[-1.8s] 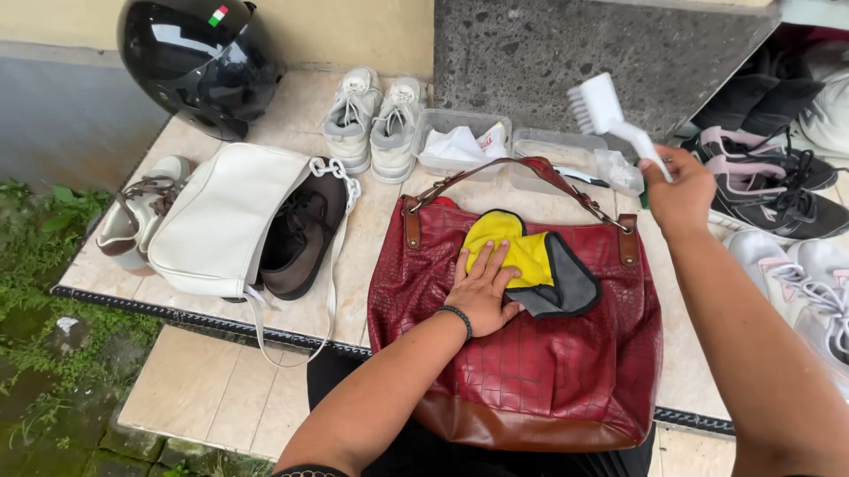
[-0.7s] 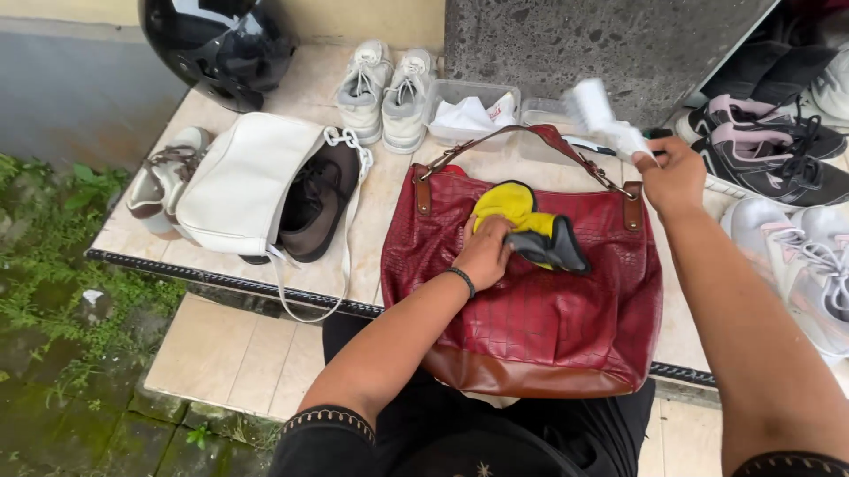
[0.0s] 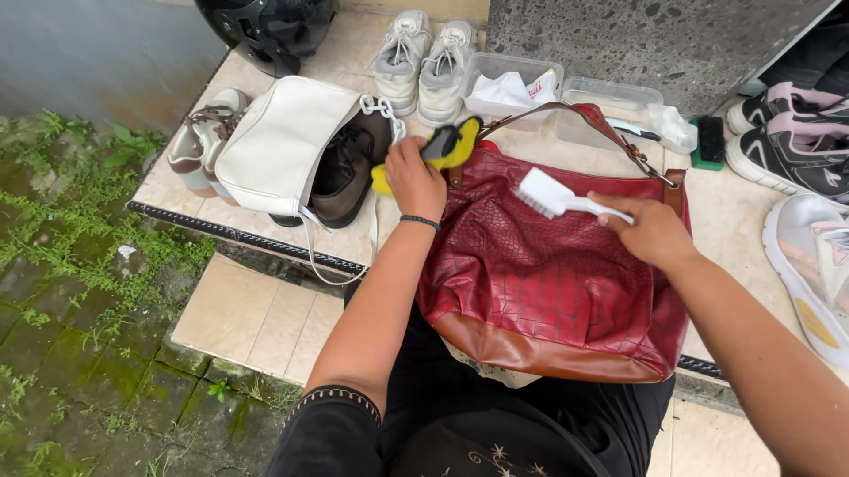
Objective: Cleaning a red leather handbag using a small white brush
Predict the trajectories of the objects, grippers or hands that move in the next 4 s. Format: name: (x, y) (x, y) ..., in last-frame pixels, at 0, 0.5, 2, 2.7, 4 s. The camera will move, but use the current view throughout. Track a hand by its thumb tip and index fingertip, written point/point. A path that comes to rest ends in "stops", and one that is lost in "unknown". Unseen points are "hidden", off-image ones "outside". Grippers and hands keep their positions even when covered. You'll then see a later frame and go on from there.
small white brush: (570, 203) (611, 209) (673, 202) (605, 217) (553, 184)
yellow and grey cloth: (431, 152) (418, 176) (416, 180) (415, 177) (395, 172)
left hand: (424, 165)/(420, 146) (494, 189)/(476, 161) (477, 197)/(473, 160) (476, 197)/(473, 159) (556, 279)/(546, 253)
right hand: (601, 217)/(595, 203) (645, 230)/(636, 206) (711, 224)/(713, 202) (646, 239)/(631, 218) (584, 192)/(573, 175)

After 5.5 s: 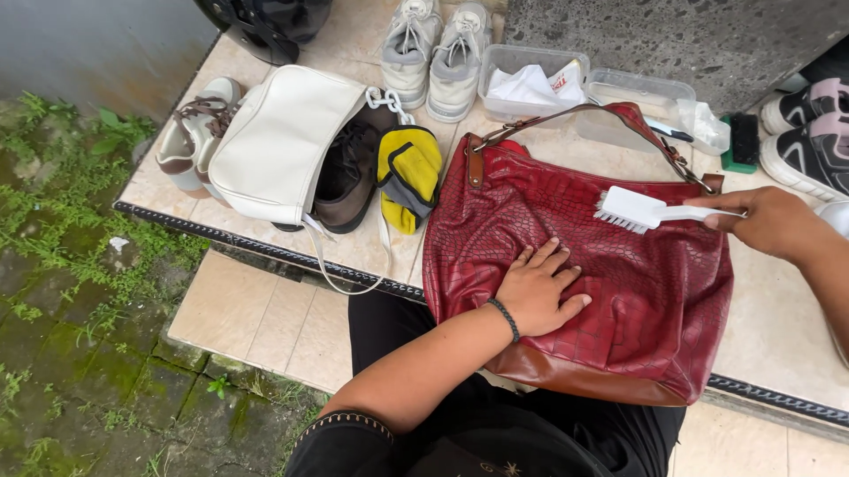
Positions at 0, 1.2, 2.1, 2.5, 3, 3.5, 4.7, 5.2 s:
small white brush: (661, 212) (555, 199) (601, 254) (606, 251) (519, 197) (577, 251) (642, 264) (663, 245)
left hand: (585, 299)/(578, 270) (482, 224)/(488, 215) (509, 252)/(520, 256) (504, 256)/(522, 256) (513, 257)/(513, 263) (515, 260)/(518, 259) (547, 395)/(594, 335) (553, 378)/(600, 323)
right hand: (709, 221)/(693, 202) (582, 219)/(572, 196) (636, 272)/(622, 249) (649, 276)/(632, 252) (542, 214)/(533, 195) (610, 269)/(595, 249) (663, 312)/(665, 266) (672, 297)/(684, 244)

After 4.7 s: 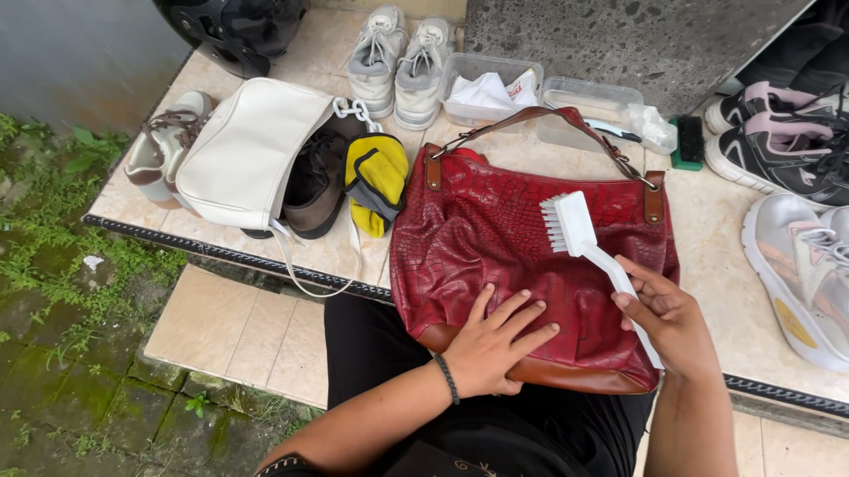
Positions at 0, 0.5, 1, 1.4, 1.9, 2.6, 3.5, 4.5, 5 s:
small white brush: (597, 257) (616, 239) (557, 250) (550, 239) (536, 237) (569, 234) (563, 221) stops
left hand: (515, 389)/(555, 327) (520, 371)/(561, 314) (563, 294)/(557, 250) (524, 249)/(536, 238) (505, 247)/(519, 238) (541, 247)/(556, 237) (536, 243)/(545, 228) stops
right hand: (618, 301)/(618, 258) (626, 287)/(635, 237) (548, 311)/(563, 264) (638, 312)/(669, 275) (614, 317)/(634, 275) unknown

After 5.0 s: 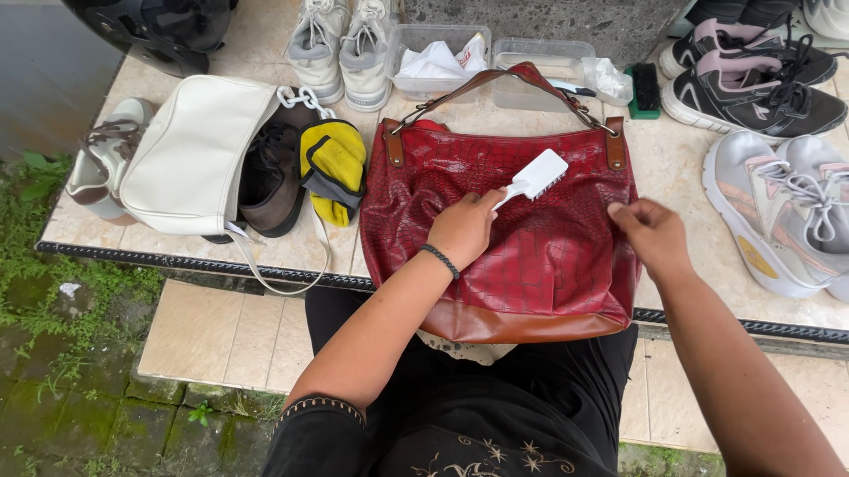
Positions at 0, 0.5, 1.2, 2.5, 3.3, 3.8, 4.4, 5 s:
small white brush: (519, 187) (520, 187) (517, 187) (591, 188) (567, 190) (566, 187) (423, 182) (482, 172)
left hand: (492, 214)/(504, 200) (493, 216)/(505, 201) (491, 215)/(501, 201) (544, 199)/(572, 190) (526, 201)/(550, 191) (535, 205)/(551, 191) (390, 219)/(404, 191) (455, 204)/(473, 174)
right hand: (616, 213)/(618, 221) (618, 192)/(627, 183) (621, 195)/(641, 173) (579, 283)/(585, 268) (580, 283)/(586, 267) stops

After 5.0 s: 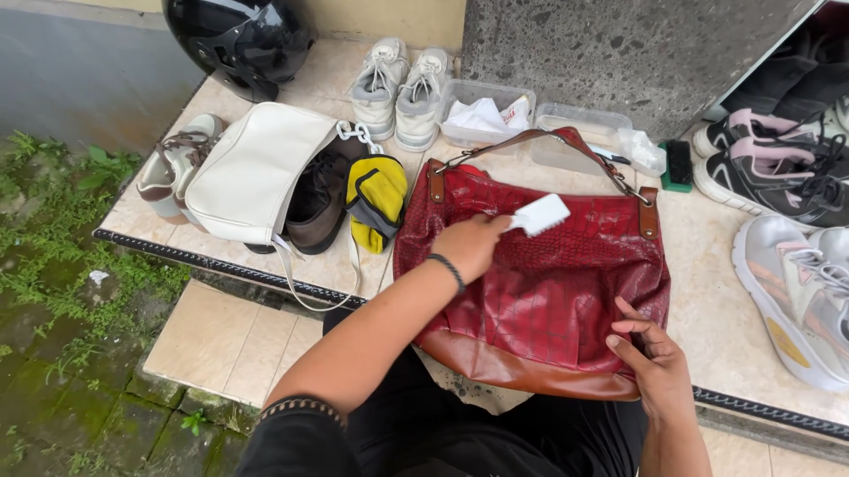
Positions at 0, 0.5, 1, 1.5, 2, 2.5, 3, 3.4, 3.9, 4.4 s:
small white brush: (519, 221) (553, 227) (494, 245) (563, 255) (573, 282) (570, 267) (554, 262) (556, 261) (512, 240) (540, 258)
left hand: (489, 248)/(510, 222) (529, 247)/(544, 233) (459, 267)/(482, 244) (540, 294)/(549, 257) (579, 346)/(574, 315) (481, 310)/(456, 283) (457, 293)/(457, 289) (444, 293)/(446, 289) (449, 295)/(459, 285) (457, 293)/(462, 285)
right hand: (611, 340)/(616, 327) (608, 340)/(612, 328) (608, 342)/(613, 331) (626, 335)/(631, 324) (573, 305)/(590, 274) (591, 301)/(584, 270) (569, 296)/(563, 264) (572, 294)/(566, 263) (542, 267)/(526, 240) (589, 274)/(561, 252)

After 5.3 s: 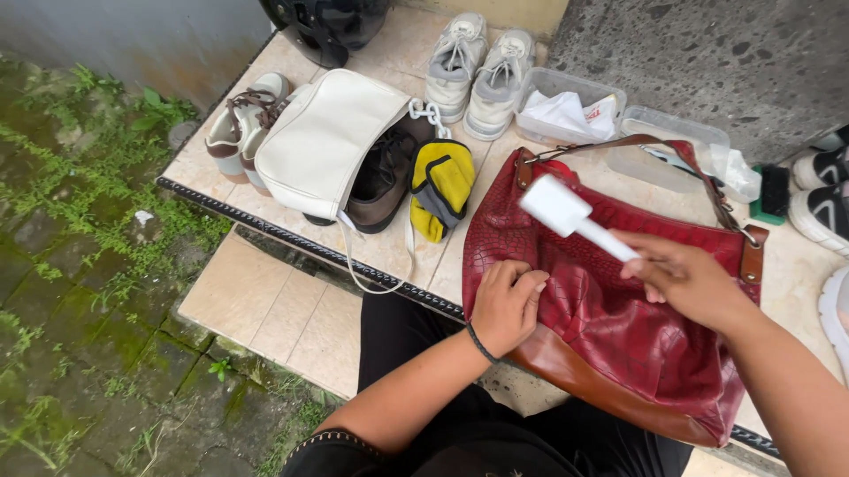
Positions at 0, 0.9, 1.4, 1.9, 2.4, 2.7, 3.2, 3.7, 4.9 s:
small white brush: (586, 228) (541, 250) (541, 215) (545, 179) (545, 179) (536, 256) (557, 247) (534, 262) (518, 249)
left hand: (536, 286)/(546, 275) (521, 298)/(530, 290) (522, 300)/(530, 291) (522, 299)/(531, 291) (522, 301)/(530, 293) (521, 299)/(520, 291) (521, 301)/(520, 291) (506, 317)/(483, 296) (486, 312)/(467, 324)
right hand: (629, 270)/(612, 232) (586, 263)/(558, 243) (580, 230)/(562, 210) (580, 199)/(566, 181) (578, 200)/(568, 181) (582, 269)/(555, 252) (610, 261)/(581, 241) (580, 274)/(554, 257) (575, 258)/(548, 237)

